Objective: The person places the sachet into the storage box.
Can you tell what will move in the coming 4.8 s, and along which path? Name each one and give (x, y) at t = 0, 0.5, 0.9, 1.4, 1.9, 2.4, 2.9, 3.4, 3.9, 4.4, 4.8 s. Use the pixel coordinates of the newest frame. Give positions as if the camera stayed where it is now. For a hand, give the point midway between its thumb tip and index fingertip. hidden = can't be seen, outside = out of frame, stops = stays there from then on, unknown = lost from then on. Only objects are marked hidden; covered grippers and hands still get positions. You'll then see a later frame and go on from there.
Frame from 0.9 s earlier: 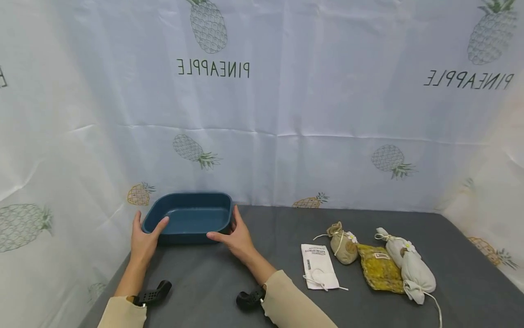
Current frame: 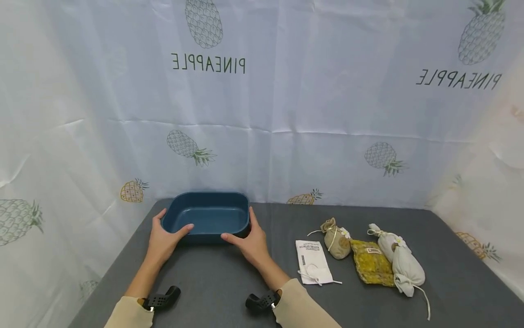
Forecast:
blue plastic storage box: (205, 217) (230, 218) (246, 220) (260, 221) (260, 221) (260, 220) (260, 220) (260, 220) (261, 221) stops
flat white printed sachet: (314, 262) (314, 262) (314, 262) (314, 262) (314, 262) (330, 270) (314, 269) (297, 270) (296, 273) (304, 248) (296, 198)
left hand: (173, 218) (197, 221) unknown
right hand: (237, 220) (262, 223) (278, 227) (293, 233) (315, 255) (316, 272) (308, 262) (292, 260) (286, 269) (293, 242) (286, 192)

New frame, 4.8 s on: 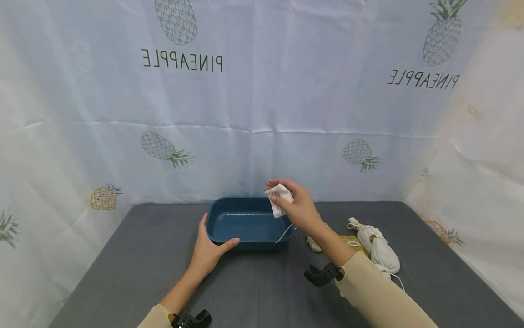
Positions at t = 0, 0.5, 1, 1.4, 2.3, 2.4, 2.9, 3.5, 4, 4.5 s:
flat white printed sachet: (279, 199) (263, 198) (261, 211) (260, 219) (261, 232) stops
tan burlap pouch: (314, 243) (314, 243) (314, 243) (314, 243) (314, 243) (314, 243) (314, 243) (313, 231) stops
right hand: (268, 192) (255, 194) (259, 214) (256, 224) (287, 196) (296, 192) (306, 206) (298, 231) (300, 237) (309, 234)

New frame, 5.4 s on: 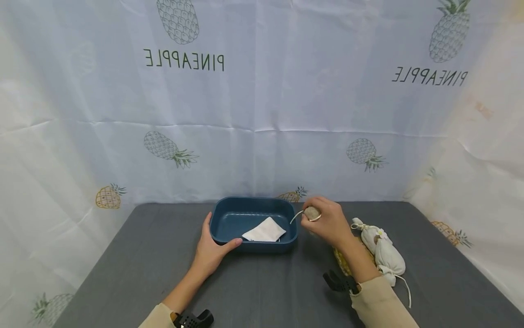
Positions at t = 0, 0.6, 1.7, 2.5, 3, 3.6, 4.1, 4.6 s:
tan burlap pouch: (313, 214) (279, 206) (268, 218) (276, 220) stops
right hand: (303, 216) (272, 210) (264, 223) (274, 211) (313, 219) (337, 244) (333, 253) (332, 254)

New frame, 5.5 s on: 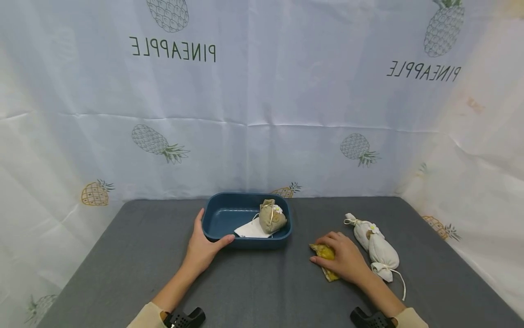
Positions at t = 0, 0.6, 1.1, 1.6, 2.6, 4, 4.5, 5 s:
yellow plastic packet: (327, 258) (329, 259) (318, 244) (274, 206) (271, 224) (233, 219) (233, 221) (242, 220)
right hand: (313, 256) (316, 256) (304, 235) (267, 199) (264, 226) (223, 217) (224, 217) (243, 213)

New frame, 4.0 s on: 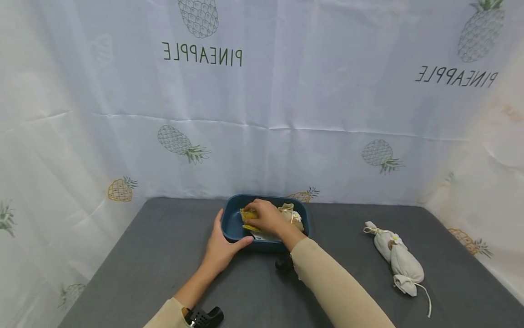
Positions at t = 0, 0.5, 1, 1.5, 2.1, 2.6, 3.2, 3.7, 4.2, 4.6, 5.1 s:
plain white drawstring pouch: (407, 268) (407, 268) (407, 268) (407, 268) (407, 268) (405, 269) (389, 276) (383, 278) (374, 269) (369, 274) (375, 268)
right hand: (242, 218) (243, 219) (263, 216) (316, 227) (384, 254) (393, 265) (374, 271) (374, 270) (359, 269) (355, 275) (361, 267)

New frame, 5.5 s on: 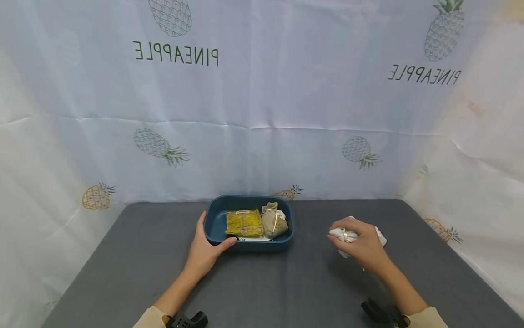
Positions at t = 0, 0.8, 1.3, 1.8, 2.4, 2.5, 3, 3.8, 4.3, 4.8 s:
plain white drawstring pouch: (346, 237) (277, 217) (262, 215) (270, 223) (269, 227) (271, 229) stops
right hand: (330, 237) (266, 207) (256, 206) (266, 217) (263, 227) (266, 232) (273, 221) (341, 214) (351, 225) (351, 231)

